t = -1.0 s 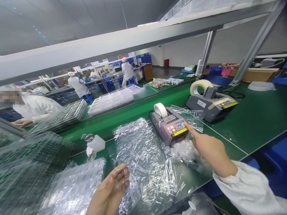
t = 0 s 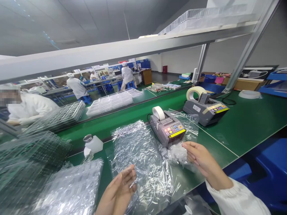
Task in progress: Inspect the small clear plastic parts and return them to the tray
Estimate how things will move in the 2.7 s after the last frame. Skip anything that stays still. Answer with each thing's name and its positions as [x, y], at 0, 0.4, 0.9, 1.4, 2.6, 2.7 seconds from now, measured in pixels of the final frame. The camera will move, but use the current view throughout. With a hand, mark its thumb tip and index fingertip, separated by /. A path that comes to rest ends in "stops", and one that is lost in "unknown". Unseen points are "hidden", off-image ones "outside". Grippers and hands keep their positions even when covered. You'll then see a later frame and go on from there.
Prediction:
small clear plastic part: [128, 178] [144, 169] [139, 170] [139, 170] hidden hidden
piece of clear tape: [178, 145] [156, 164] [147, 169] hidden hidden hidden
left hand: [121, 172]/[128, 167] [140, 164]/[147, 158] [140, 167]/[146, 158] [140, 164]/[148, 159] [111, 123]/[108, 123] [113, 120]/[108, 119]
right hand: [181, 143]/[185, 148] [159, 165]/[162, 173] [150, 169]/[154, 177] [153, 168]/[153, 166] unknown

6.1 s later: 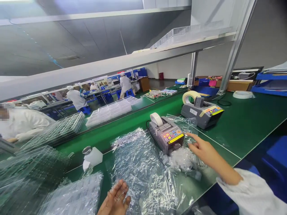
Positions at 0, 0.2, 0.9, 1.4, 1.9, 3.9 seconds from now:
small clear plastic part: [117, 191] [114, 195] [118, 201] [129, 185] [128, 187] [113, 136]
piece of clear tape: hidden [177, 145] [156, 164] [129, 188] [130, 187] hidden
left hand: [111, 187]/[118, 179] [106, 194]/[114, 184] [107, 192]/[120, 185] [112, 185]/[124, 175] [117, 184]/[128, 175] [115, 131]/[112, 132]
right hand: [188, 145]/[184, 136] [182, 146]/[180, 149] unknown

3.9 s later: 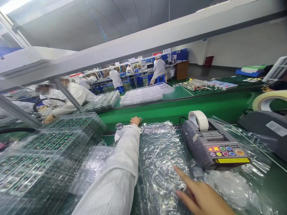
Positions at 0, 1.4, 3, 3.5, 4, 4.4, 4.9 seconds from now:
small clear plastic part: [140, 120] hidden hidden [110, 128] hidden hidden hidden
small clear plastic part: hidden hidden hidden hidden [149, 205] [165, 209] [166, 210]
piece of clear tape: hidden hidden hidden [232, 169] [235, 182] [239, 178] [225, 176]
left hand: [143, 116]/[140, 116] [153, 162]/[151, 157] unknown

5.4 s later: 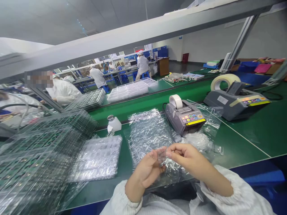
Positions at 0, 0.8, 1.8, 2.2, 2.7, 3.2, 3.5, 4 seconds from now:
small clear plastic part: [162, 155] [160, 154] [133, 110] [125, 112] [125, 112] [125, 112] hidden hidden
small clear plastic part: hidden hidden hidden hidden hidden [149, 155] [152, 173] [138, 159]
left hand: [156, 148]/[164, 149] [155, 149]/[165, 149] [135, 106]/[134, 107] [141, 116]/[138, 118] [142, 136]/[140, 137] [145, 151]/[156, 149] [149, 173]/[164, 170] [132, 153]/[141, 151]
right hand: [166, 152]/[168, 158] [168, 149]/[167, 147] [170, 149]/[166, 142] [149, 159]/[151, 162] [146, 162]/[146, 168] [154, 159]/[156, 167] [171, 157]/[166, 156] [211, 131]/[201, 118]

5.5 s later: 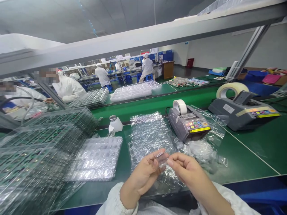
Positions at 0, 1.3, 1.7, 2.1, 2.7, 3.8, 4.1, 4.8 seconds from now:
small clear plastic part: [161, 158] [134, 108] [127, 111] [119, 114] [119, 114] hidden hidden hidden
small clear plastic part: hidden hidden hidden hidden [146, 157] [153, 159] [160, 155] [165, 154]
piece of clear tape: hidden hidden hidden hidden hidden [199, 137] [199, 137] [166, 157]
left hand: [158, 159]/[163, 150] [138, 108]/[137, 109] [138, 110]/[136, 110] [143, 136]/[141, 138] [150, 162]/[163, 159] [137, 155]/[145, 153] [143, 152]/[150, 150] [157, 153]/[163, 147]
right hand: [168, 159]/[169, 168] [166, 153]/[166, 142] [147, 158]/[148, 160] [142, 159]/[139, 163] [157, 159]/[157, 167] [203, 135]/[203, 141] [204, 137]/[206, 143] [169, 157]/[170, 166]

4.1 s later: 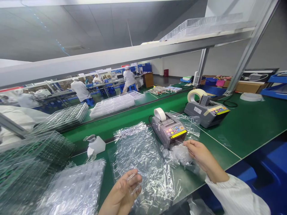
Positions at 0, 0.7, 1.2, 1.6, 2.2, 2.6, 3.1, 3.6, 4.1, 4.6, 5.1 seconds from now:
small clear plastic part: [133, 181] [135, 180] [135, 181] [133, 175] [111, 130] [100, 134] [100, 134] hidden hidden hidden hidden
small clear plastic part: hidden hidden hidden hidden hidden hidden [124, 162] [133, 177] [126, 185] [128, 187] [145, 174]
piece of clear tape: [179, 142] [150, 173] [150, 174] hidden hidden hidden hidden hidden hidden hidden hidden
piece of clear tape: hidden hidden hidden hidden hidden hidden hidden hidden [177, 141] [179, 145] [150, 177]
left hand: [126, 175]/[135, 170] [141, 171]/[148, 162] [139, 172]/[148, 163] [141, 159]/[155, 164] [117, 124]/[115, 125] [127, 134]/[125, 134] [129, 147]/[133, 148] [132, 186]/[144, 171] [121, 193]/[126, 177] [124, 186]/[130, 174] [141, 176]/[147, 165]
right hand: [182, 142]/[186, 147] [153, 173]/[156, 183] [152, 173]/[159, 183] [149, 174]/[146, 163] [151, 174]/[147, 164] [122, 173]/[123, 175] [129, 170]/[128, 174] [169, 143]/[165, 137] [191, 140]/[184, 128] [181, 142]/[184, 148] [149, 175]/[154, 186]

